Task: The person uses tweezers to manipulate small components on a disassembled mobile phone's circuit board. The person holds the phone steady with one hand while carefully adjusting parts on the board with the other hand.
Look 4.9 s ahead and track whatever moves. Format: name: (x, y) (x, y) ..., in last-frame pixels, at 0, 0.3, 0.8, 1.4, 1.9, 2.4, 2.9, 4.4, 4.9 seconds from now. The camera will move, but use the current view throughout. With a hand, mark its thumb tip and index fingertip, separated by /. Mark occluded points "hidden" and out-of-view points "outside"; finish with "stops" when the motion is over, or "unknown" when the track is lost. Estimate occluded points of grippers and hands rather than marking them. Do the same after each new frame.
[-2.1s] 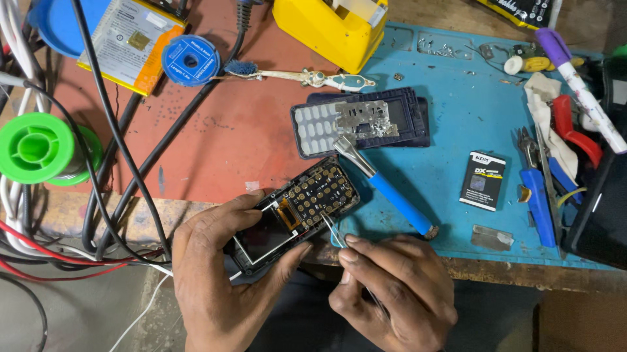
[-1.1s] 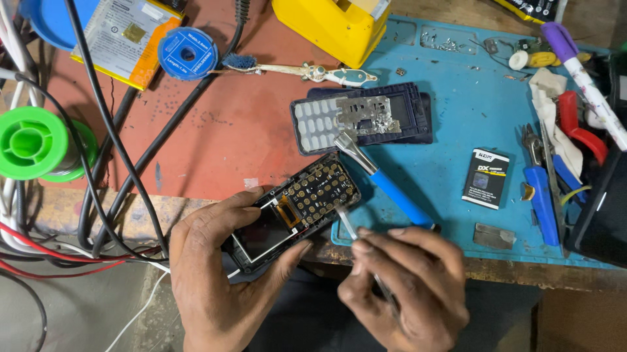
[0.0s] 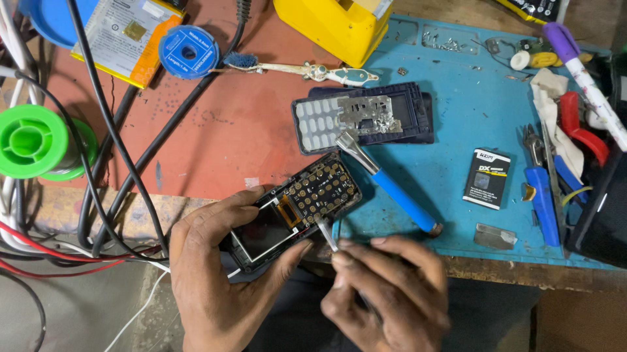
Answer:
curved metal tweezers: (350, 270) (374, 261) (379, 258) (355, 269) (354, 269) (357, 267) (346, 266) (326, 254) (326, 252)
right hand: (334, 268)/(343, 256) (350, 255)/(363, 239) (351, 253)/(363, 237) (341, 265)/(353, 250) (341, 262)/(350, 246) (349, 260)/(355, 250) (332, 262)/(336, 245) (304, 258)/(320, 227) (311, 244)/(318, 223)

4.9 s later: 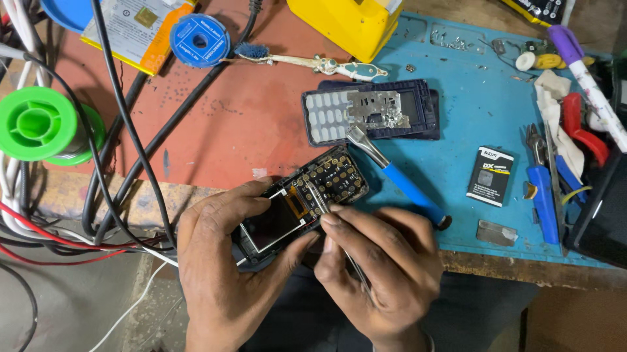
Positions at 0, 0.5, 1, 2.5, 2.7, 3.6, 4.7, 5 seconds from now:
curved metal tweezers: (341, 242) (352, 258) (349, 239) (349, 232) (350, 233) (358, 231) (348, 244) (352, 249)
left hand: (308, 234)/(262, 202) (306, 233)/(256, 202) (305, 235)/(258, 203) (306, 235)/(257, 203) (307, 234)/(257, 203) (306, 233)/(257, 200) (309, 233)/(259, 219) (308, 231)/(259, 218)
right hand: (326, 234)/(334, 213) (340, 239)/(342, 223) (332, 229)/(343, 210) (331, 226)/(342, 205) (324, 234)/(337, 208) (346, 218)/(350, 200) (324, 249)/(341, 217) (333, 236)/(339, 218)

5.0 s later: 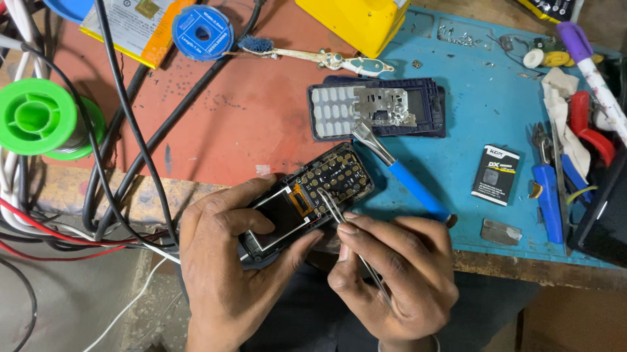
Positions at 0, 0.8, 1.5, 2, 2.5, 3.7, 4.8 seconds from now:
curved metal tweezers: (359, 252) (353, 257) (372, 251) (365, 249) (379, 247) (383, 237) (368, 266)
right hand: (338, 239)/(346, 221) (339, 245)/(341, 227) (350, 247)/(365, 224) (357, 242)/(363, 225) (365, 237)/(373, 220) (368, 229)/(385, 206) (351, 259)/(360, 244)

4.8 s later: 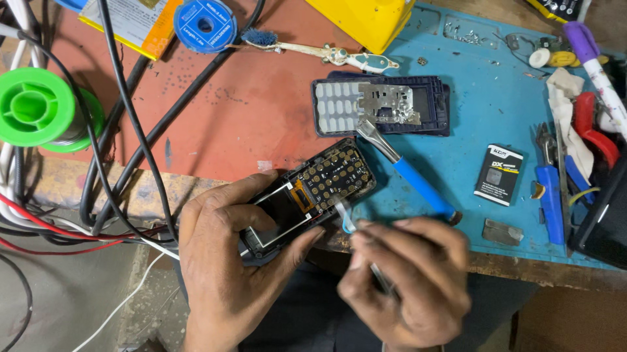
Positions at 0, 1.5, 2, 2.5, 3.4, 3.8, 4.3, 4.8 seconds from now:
disassembled black mobile phone: (303, 197) (304, 196) (303, 198) (302, 201) (312, 208) (311, 215) (300, 206) (303, 202)
curved metal tweezers: (370, 262) (398, 253) (387, 256) hidden hidden hidden hidden (413, 269)
left hand: (315, 232)/(265, 217) (315, 230)/(265, 217) (315, 232)/(266, 218) (314, 233)/(261, 224) (323, 240)/(272, 232) (323, 247)/(272, 236) (311, 239)/(258, 231) (314, 237)/(263, 224)
right hand: (353, 255)/(363, 240) (377, 239)/(391, 221) (359, 245)/(383, 222) (437, 251)/(452, 219) (604, 235)/(617, 187) (510, 270)/(528, 228) (449, 287)/(469, 250) (396, 267)/(430, 243)

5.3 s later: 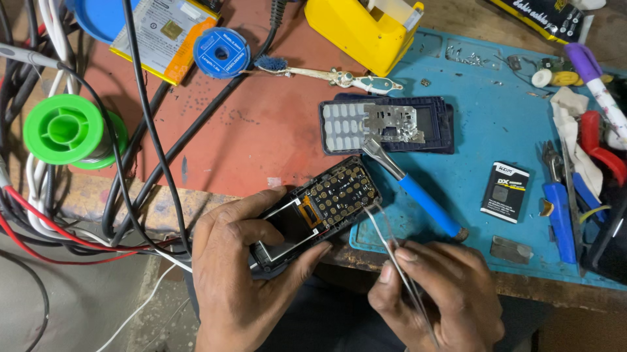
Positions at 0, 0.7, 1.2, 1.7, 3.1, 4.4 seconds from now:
curved metal tweezers: (404, 272) (388, 273) (399, 265) (400, 265) (403, 254) (400, 250)
right hand: (381, 260)/(397, 249) (368, 268)/(382, 254) (373, 255)/(385, 245) (369, 265)/(383, 253) (379, 246)/(400, 233) (379, 233)/(394, 219)

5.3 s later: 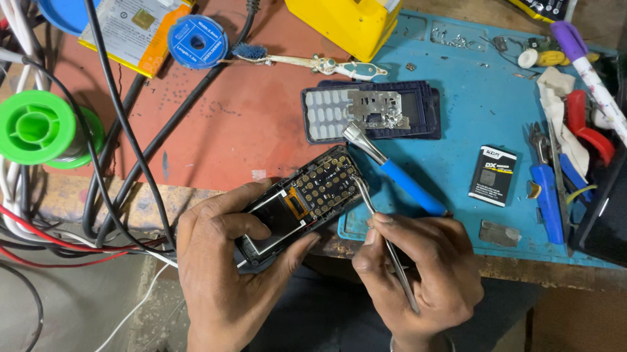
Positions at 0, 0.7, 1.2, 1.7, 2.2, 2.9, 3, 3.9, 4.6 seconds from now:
disassembled black mobile phone: (296, 203) (291, 209) (275, 216) (257, 228) (258, 221) stops
curved metal tweezers: (388, 242) (421, 251) (429, 282) (437, 278) (430, 246) (430, 235) (432, 235) stops
left hand: (308, 237)/(259, 225) (303, 246)/(253, 226) (273, 256)/(257, 194) (317, 259)/(282, 186) (315, 252)/(280, 183) (312, 250)/(272, 167) (311, 256)/(267, 165) (309, 260)/(212, 142) (310, 259)/(221, 146)
right hand: (364, 231)/(383, 214) (401, 239)/(421, 217) (471, 271)/(426, 233) (392, 248)/(407, 224) (371, 235)/(390, 216) (367, 229)/(393, 209) (368, 231)/(396, 209) (369, 227)/(411, 206) (368, 230)/(408, 210)

